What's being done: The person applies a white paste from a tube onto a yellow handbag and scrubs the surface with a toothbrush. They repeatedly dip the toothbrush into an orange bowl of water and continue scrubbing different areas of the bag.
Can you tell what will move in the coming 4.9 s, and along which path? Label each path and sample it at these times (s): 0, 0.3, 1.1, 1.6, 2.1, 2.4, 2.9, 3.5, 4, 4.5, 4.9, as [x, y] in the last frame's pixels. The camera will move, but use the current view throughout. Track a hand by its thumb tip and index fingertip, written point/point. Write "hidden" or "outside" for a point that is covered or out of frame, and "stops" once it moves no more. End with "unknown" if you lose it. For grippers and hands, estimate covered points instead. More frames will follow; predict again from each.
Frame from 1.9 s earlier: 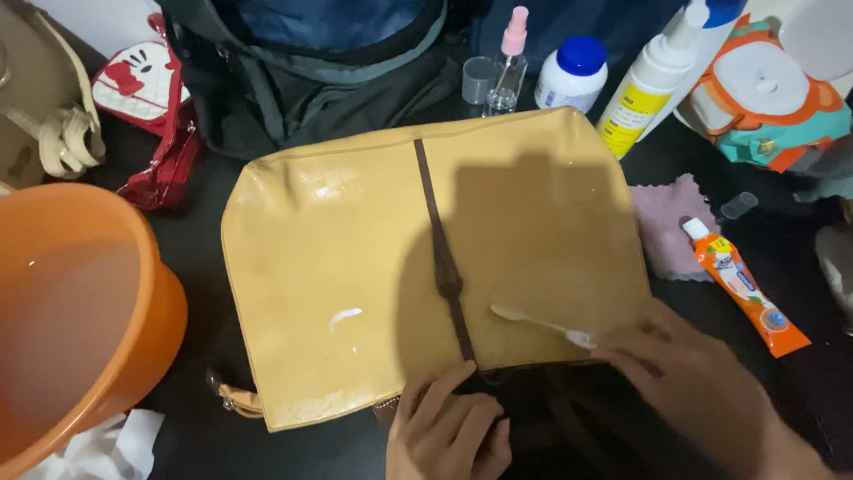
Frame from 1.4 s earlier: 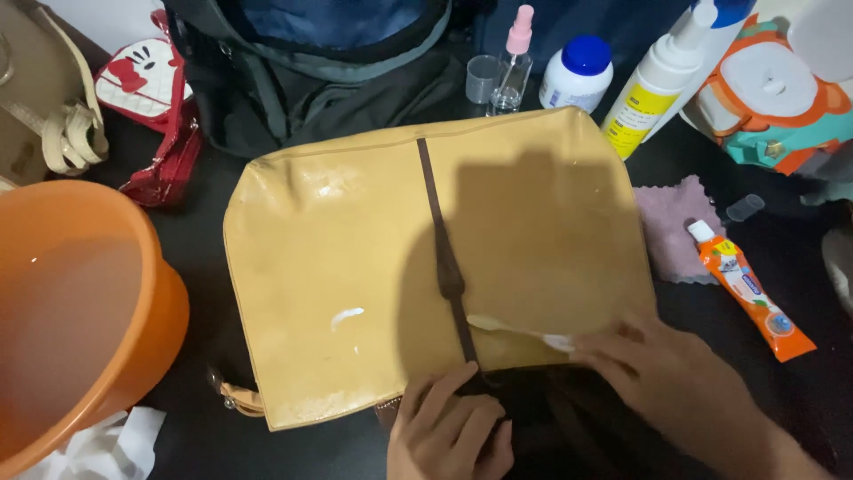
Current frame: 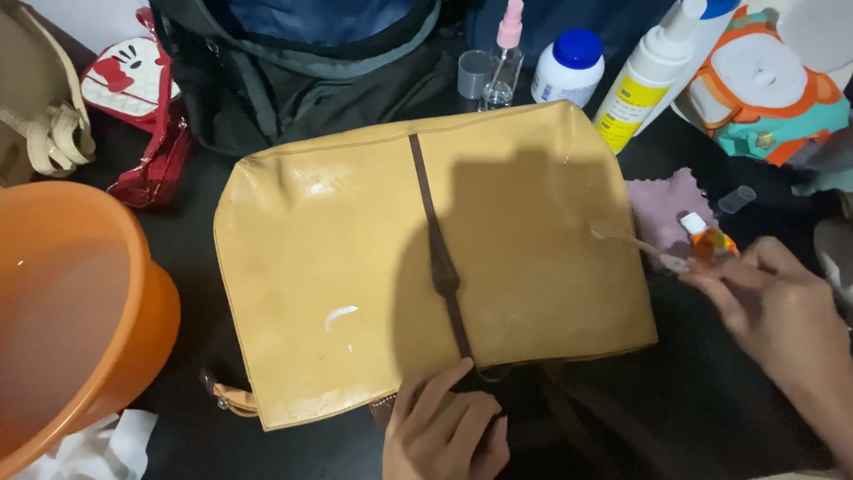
toothbrush: [669, 261] [674, 275] [670, 363] [671, 370] [710, 378] [717, 374] [693, 355] [598, 369] [571, 367] [602, 366] [596, 357]
right hand: [694, 301]/[674, 284] [689, 314]/[668, 291] [714, 381]/[701, 368] [721, 388]/[701, 372] [737, 401]/[725, 386] [738, 402]/[726, 388] [714, 385]/[708, 364] [639, 392]/[623, 381] [613, 387]/[601, 381] [640, 387]/[623, 374] [634, 372]/[623, 361]

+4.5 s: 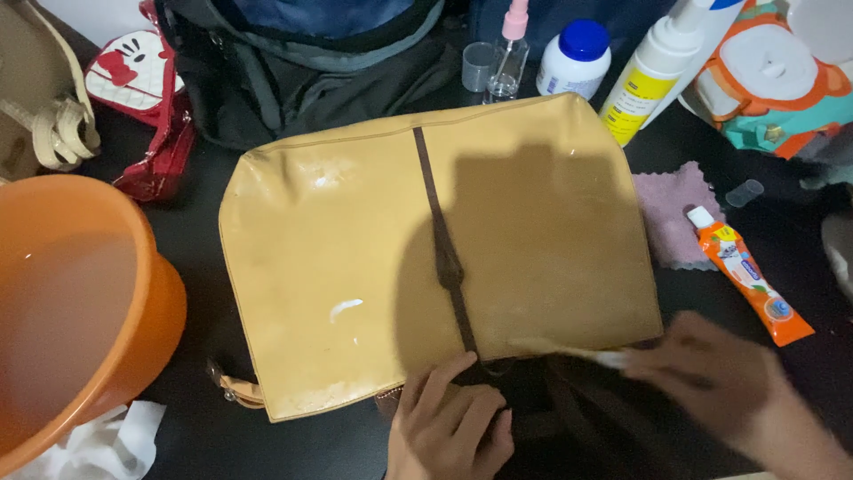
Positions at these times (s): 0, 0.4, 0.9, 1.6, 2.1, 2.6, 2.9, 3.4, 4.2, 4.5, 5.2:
toothbrush: [605, 357] [599, 349] [615, 271] [578, 312] [584, 246] [615, 256] [624, 242] [612, 244] [630, 219] [646, 231] [682, 268]
left hand: [503, 402]/[496, 407] [502, 401]/[496, 406] [501, 401]/[495, 408] [504, 401]/[497, 410] [503, 403]/[496, 410] [497, 401]/[491, 408] [499, 398]/[495, 409] [488, 397]/[491, 414] stops
right hand: [644, 378]/[627, 365] [638, 363]/[626, 353] [657, 293]/[641, 293] [613, 316]/[591, 308] [619, 279]/[580, 263] [645, 278]/[627, 265] [652, 273]/[628, 252] [651, 263]/[616, 242] [656, 250]/[636, 238] [681, 266]/[643, 237] [709, 296]/[686, 283]

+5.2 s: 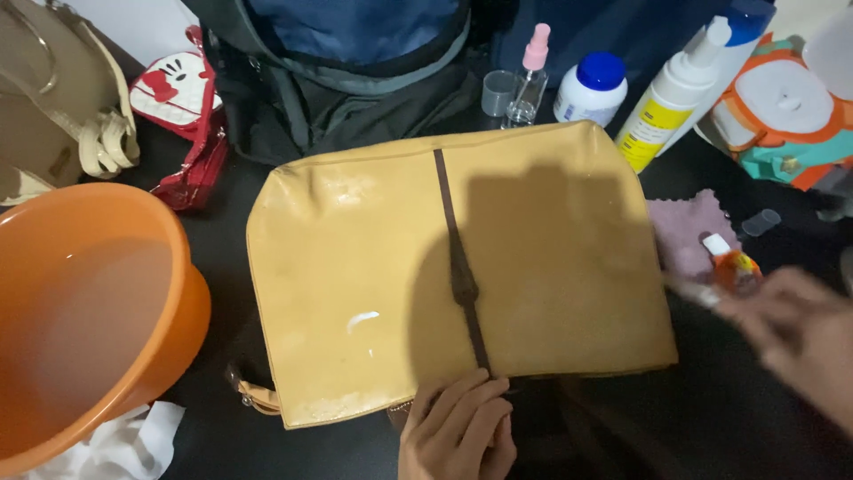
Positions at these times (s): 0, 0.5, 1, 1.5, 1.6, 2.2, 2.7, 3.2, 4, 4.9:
toothbrush: [698, 293] [696, 272] [688, 363] [584, 283] [569, 284] [616, 259] [598, 325] [650, 215] [625, 167] [644, 211]
right hand: [725, 322]/[702, 308] [726, 303]/[714, 293] [725, 387]/[701, 369] [638, 302]/[610, 292] [618, 292]/[581, 274] [666, 285]/[632, 271] [691, 334]/[632, 312] [682, 242]/[654, 227] [652, 187]/[645, 172] [673, 244]/[681, 211]

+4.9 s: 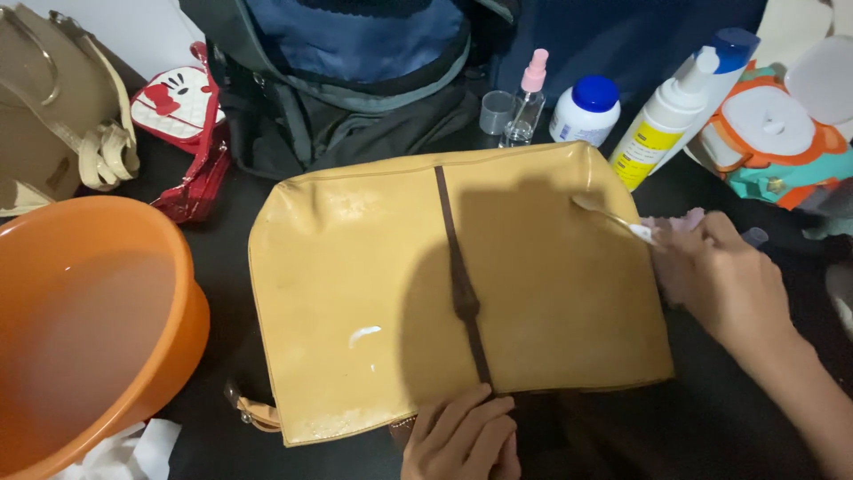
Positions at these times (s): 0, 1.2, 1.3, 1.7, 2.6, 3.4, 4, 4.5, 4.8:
toothbrush: [638, 231] [616, 191] [585, 190] [537, 205] [653, 204] [640, 186] [608, 236] [625, 270] [458, 345]
left hand: [505, 420]/[511, 431] [509, 423]/[513, 431] [510, 422]/[514, 432] [511, 424]/[517, 434] [506, 417]/[525, 420] [511, 430]/[517, 435] [509, 436]/[512, 444] [513, 434]/[514, 437] [478, 455]/[486, 442]
right hand: [667, 263]/[675, 231] [635, 208]/[627, 198] [607, 205]/[604, 204] [560, 200]/[549, 203] [661, 212]/[638, 197] [663, 207]/[660, 193] [667, 258]/[623, 232] [676, 326]/[654, 288] [509, 377]/[473, 342]

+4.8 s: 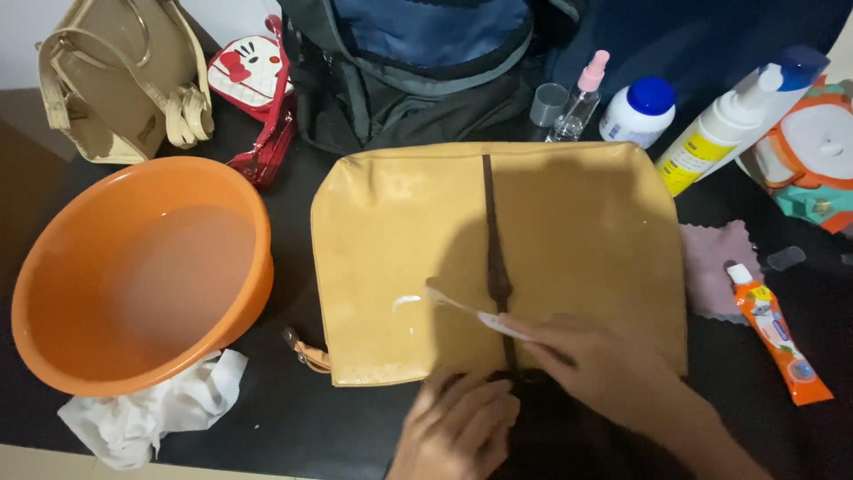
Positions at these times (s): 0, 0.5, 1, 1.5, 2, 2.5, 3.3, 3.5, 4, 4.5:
toothbrush: [486, 319] [437, 360] [456, 350] [497, 344] [430, 362] [502, 291] [483, 322] [466, 336] [418, 388] [393, 368]
left hand: [495, 411]/[504, 402] [322, 358]/[319, 342] [316, 345]/[311, 325] [321, 344]/[315, 323] [323, 346]/[316, 328] [324, 344]/[321, 329] [325, 343]/[324, 331] [323, 343]/[319, 328] [300, 356]/[297, 335] [272, 383]/[254, 350]
right hand: [530, 352]/[500, 318] [485, 402]/[460, 359] [499, 405]/[469, 360] [518, 391]/[493, 347] [480, 395]/[487, 399] [521, 344]/[514, 334] [511, 381]/[485, 336] [498, 374]/[472, 335] [478, 402]/[437, 372] [452, 382]/[413, 356]

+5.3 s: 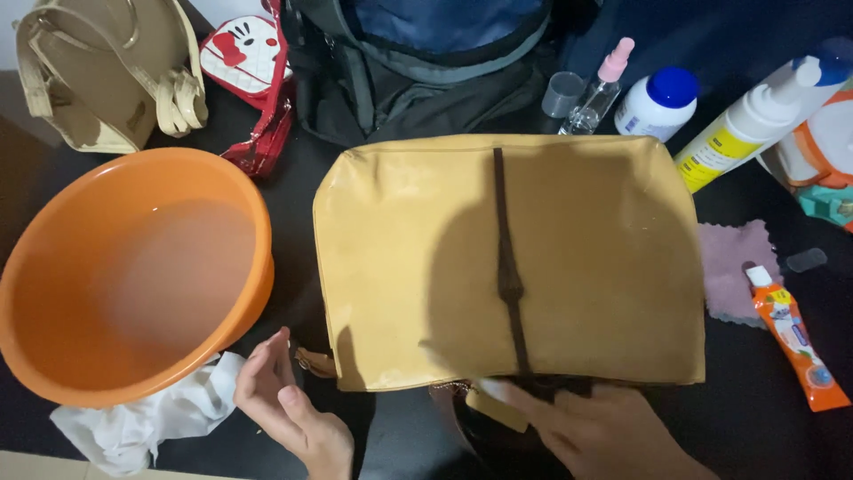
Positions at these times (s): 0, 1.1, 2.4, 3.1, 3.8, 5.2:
toothbrush: [490, 388] [547, 332] [467, 267] [389, 182] [392, 210] [381, 175]
left hand: [279, 392]/[264, 355] [287, 385]/[275, 353] [301, 375]/[292, 349] [310, 362]/[299, 337] [315, 359]/[304, 336] [316, 357]/[308, 336]
right hand: [556, 404]/[511, 372] [593, 376]/[562, 341] [477, 295]/[495, 325] [446, 190]/[395, 175] [458, 209]/[397, 198] [423, 196]/[382, 183]

